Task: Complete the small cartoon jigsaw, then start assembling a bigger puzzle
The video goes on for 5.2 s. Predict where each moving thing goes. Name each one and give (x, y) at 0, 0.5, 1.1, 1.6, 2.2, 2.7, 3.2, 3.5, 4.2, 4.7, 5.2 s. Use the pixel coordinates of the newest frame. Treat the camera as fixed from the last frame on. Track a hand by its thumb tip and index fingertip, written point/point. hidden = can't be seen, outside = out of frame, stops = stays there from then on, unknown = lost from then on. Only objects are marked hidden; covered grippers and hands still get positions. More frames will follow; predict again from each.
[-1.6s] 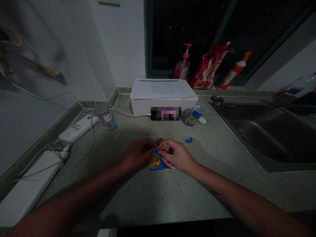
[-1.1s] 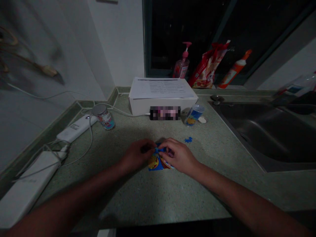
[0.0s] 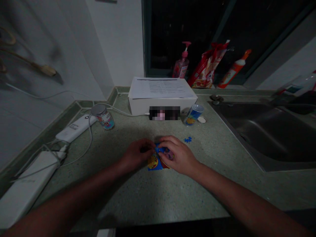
left hand: (154, 152)/(154, 149) (153, 147)/(153, 147) (149, 144)/(151, 142) (150, 144)/(151, 143) (149, 144)/(151, 143) (149, 144)/(151, 143) (149, 144)/(151, 143) (149, 144)/(151, 142) (145, 139)/(147, 138) (139, 130)/(139, 131) (139, 131)/(139, 131)
right hand: (161, 152)/(158, 149) (161, 153)/(159, 150) (161, 157)/(159, 154) (161, 157)/(159, 154) (161, 157)/(158, 153) (161, 157)/(158, 153) (165, 154)/(159, 155) (166, 155)/(157, 157) (167, 155)/(159, 156) (170, 149)/(161, 149) (195, 133)/(190, 133)

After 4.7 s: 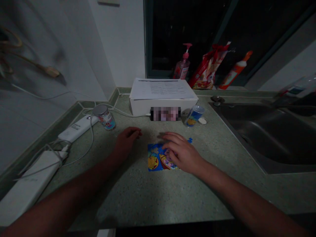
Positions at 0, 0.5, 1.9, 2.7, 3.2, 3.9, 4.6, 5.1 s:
blue jigsaw piece: (187, 141) (187, 141) (187, 141) (187, 141) (187, 142) (185, 138) (167, 149) (162, 155)
left hand: (140, 131)/(140, 132) (140, 131)/(140, 132) (140, 132)/(140, 132) (140, 132)/(140, 132) (140, 132)/(141, 133) (140, 132)/(141, 133) (149, 144)/(150, 143) (158, 155)/(161, 154)
right hand: (170, 150)/(162, 150) (196, 134)/(190, 134) (195, 142)/(190, 140) (190, 143)/(186, 141) (190, 144)/(187, 142) (188, 139)/(180, 137) (169, 153)/(165, 148) (164, 158)/(162, 151)

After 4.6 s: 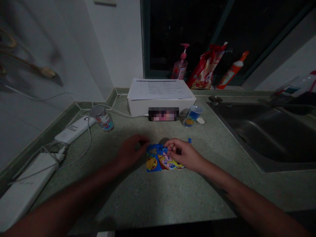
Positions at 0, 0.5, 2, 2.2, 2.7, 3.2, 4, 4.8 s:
blue jigsaw piece: (165, 149) (161, 155) (153, 147) (153, 147) (153, 148) stops
left hand: (147, 144)/(148, 144) (156, 155)/(159, 154) (149, 148)/(151, 146) (149, 148)/(152, 146) (149, 148)/(152, 146) (150, 148)/(152, 144) (144, 141)/(146, 138) (145, 141)/(147, 139)
right hand: (168, 153)/(163, 148) (163, 159)/(161, 151) (158, 147)/(155, 146) (158, 147)/(155, 146) (156, 149)/(153, 144) (155, 149)/(153, 146) (155, 153)/(154, 150) (155, 153)/(153, 150)

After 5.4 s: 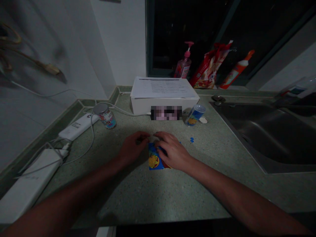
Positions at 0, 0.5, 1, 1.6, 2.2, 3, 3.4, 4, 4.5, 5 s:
blue jigsaw piece: (192, 140) (192, 140) (192, 140) (192, 140) (192, 140) (187, 142) (186, 142) (176, 143) (163, 156) (161, 152)
left hand: (147, 140)/(149, 138) (145, 137)/(147, 135) (135, 128)/(136, 128) (135, 128)/(136, 128) (137, 129)/(138, 129) (139, 130)/(139, 130) (139, 130)/(139, 130) (145, 137)/(146, 137) (161, 156)/(160, 160) (157, 152)/(156, 155)
right hand: (159, 149)/(154, 148) (162, 148)/(154, 149) (204, 127)/(200, 127) (193, 142)/(191, 138) (195, 141)/(192, 139) (191, 142)/(191, 142) (188, 143)/(187, 143) (179, 142)/(178, 144) (170, 159)/(166, 159) (167, 155)/(162, 151)

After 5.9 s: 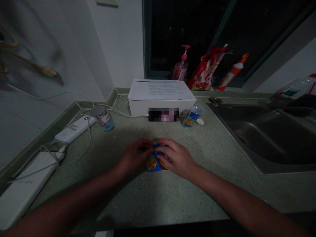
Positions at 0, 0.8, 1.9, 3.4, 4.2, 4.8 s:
left hand: (153, 150)/(153, 146) (152, 149)/(150, 148) (152, 151)/(152, 150) (138, 133)/(137, 131) (139, 135)/(139, 133) (128, 125)/(131, 128)
right hand: (159, 155)/(155, 150) (157, 157)/(155, 150) (159, 156)/(156, 151) (159, 154)/(157, 149) (163, 151)/(157, 152) (188, 129)/(184, 127)

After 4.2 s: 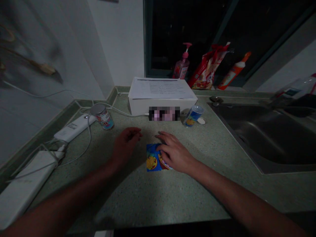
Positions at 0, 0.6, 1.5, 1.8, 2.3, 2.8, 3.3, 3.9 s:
left hand: (139, 134)/(139, 132) (128, 125)/(131, 127) (136, 130)/(132, 136) stops
right hand: (163, 150)/(157, 152) (189, 128)/(185, 127) (203, 122)/(204, 118) (199, 123)/(200, 118) (200, 122)/(201, 117) (200, 122)/(200, 117) (197, 120)/(198, 114) (204, 116)/(204, 108)

